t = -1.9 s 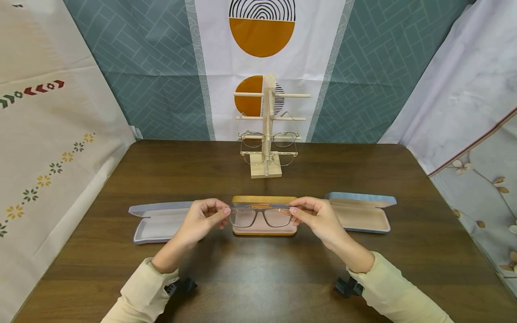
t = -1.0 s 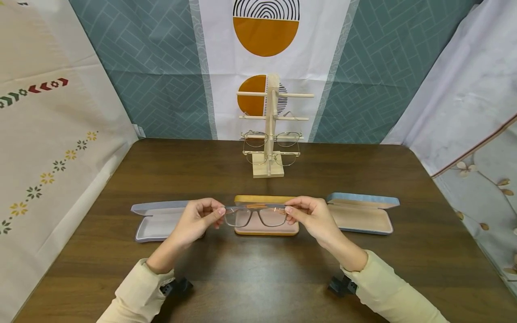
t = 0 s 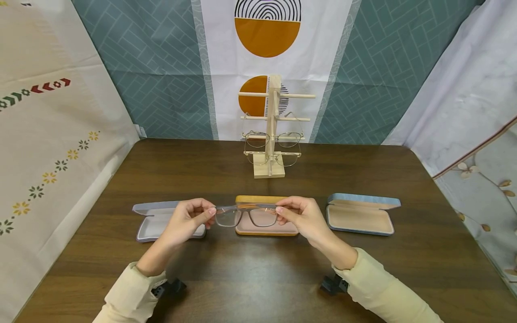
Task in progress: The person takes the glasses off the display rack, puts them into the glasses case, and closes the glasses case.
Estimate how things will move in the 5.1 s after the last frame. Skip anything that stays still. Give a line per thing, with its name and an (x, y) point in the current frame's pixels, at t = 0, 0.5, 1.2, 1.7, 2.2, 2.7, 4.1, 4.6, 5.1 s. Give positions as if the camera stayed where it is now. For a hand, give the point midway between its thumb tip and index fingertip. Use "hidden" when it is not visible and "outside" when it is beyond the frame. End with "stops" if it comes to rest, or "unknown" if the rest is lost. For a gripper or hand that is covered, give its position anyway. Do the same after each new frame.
dark-framed rectangular glasses: (246, 215) (240, 215) (231, 215) (225, 215) (220, 216) (216, 217) (199, 218) (193, 219) (186, 220)
left hand: (213, 213) (207, 212) (198, 213) (191, 214) (186, 215) (183, 215) (168, 218) (163, 219) (156, 219)
right hand: (274, 209) (268, 210) (259, 209) (253, 210) (247, 211) (243, 216) (225, 217) (218, 218) (210, 216)

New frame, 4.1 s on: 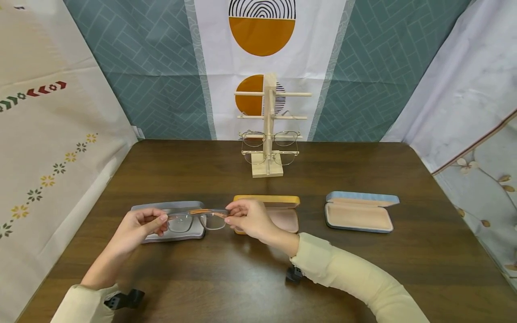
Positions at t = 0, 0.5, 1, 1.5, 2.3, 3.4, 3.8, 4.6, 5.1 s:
dark-framed rectangular glasses: (196, 219) (191, 220) (184, 221) (177, 221) (171, 222) (171, 226) stops
left hand: (166, 219) (161, 220) (154, 220) (147, 221) (142, 224) (140, 225) (142, 225) (141, 226) (131, 218)
right hand: (222, 217) (216, 218) (207, 216) (201, 217) (196, 217) (195, 220) (195, 219) (196, 219) (197, 209)

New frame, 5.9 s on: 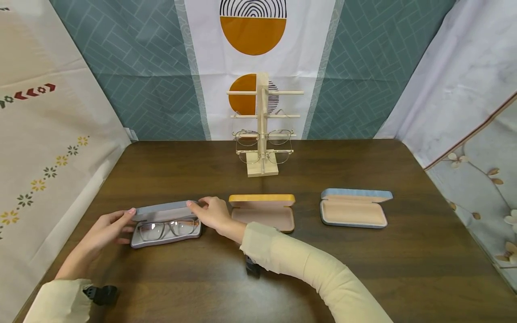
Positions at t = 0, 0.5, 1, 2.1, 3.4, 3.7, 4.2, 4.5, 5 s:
left hand: (131, 213) (132, 212) (131, 214) (131, 218) (131, 225) (130, 225) (132, 228) (133, 232) (132, 227)
right hand: (190, 202) (188, 206) (188, 208) (187, 212) (186, 218) (187, 218) (189, 220) stops

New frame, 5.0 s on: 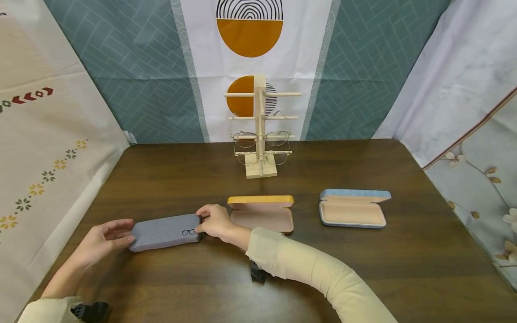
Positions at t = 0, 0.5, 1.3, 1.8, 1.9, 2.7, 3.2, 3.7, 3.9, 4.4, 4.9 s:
left hand: (130, 230) (127, 223) (144, 219) (155, 217) (156, 217) (173, 211) (186, 199) (194, 190) (197, 184) (202, 173) (208, 164)
right hand: (192, 222) (194, 214) (195, 209) (201, 209) (203, 210) (218, 203) (227, 194) (235, 184) (239, 181) (252, 168) (264, 158)

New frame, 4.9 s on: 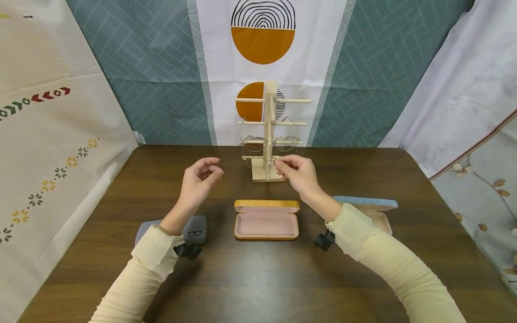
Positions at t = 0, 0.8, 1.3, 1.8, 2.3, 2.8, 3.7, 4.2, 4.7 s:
thin gold wire-framed glasses: (270, 144) (270, 144) (270, 144) (270, 144) (269, 144) (270, 143) (270, 148) (270, 153) (272, 160)
left hand: (218, 166) (225, 149) (230, 140) (235, 134) (239, 132) (239, 131) (238, 136) (237, 140) (237, 146)
right hand: (273, 162) (296, 146) (299, 137) (296, 133) (294, 133) (295, 131) (298, 135) (300, 139) (301, 146)

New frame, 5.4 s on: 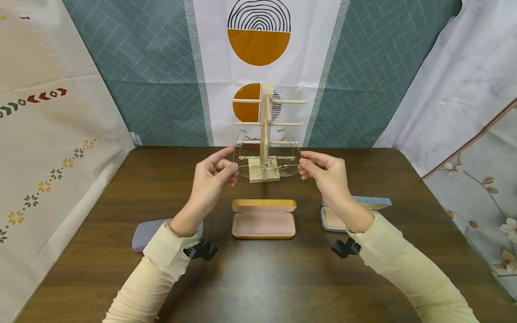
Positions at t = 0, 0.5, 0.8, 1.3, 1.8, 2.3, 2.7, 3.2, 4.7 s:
thin gold wire-framed glasses: (268, 170) (269, 178) (271, 183) (273, 190) (271, 198) (270, 205) (269, 212) (268, 216) (270, 220)
left hand: (234, 156) (234, 164) (235, 170) (237, 177) (237, 185) (235, 192) (236, 198) (236, 203) (242, 214)
right hand: (298, 157) (300, 165) (301, 169) (301, 177) (300, 185) (300, 193) (300, 201) (299, 205) (299, 207)

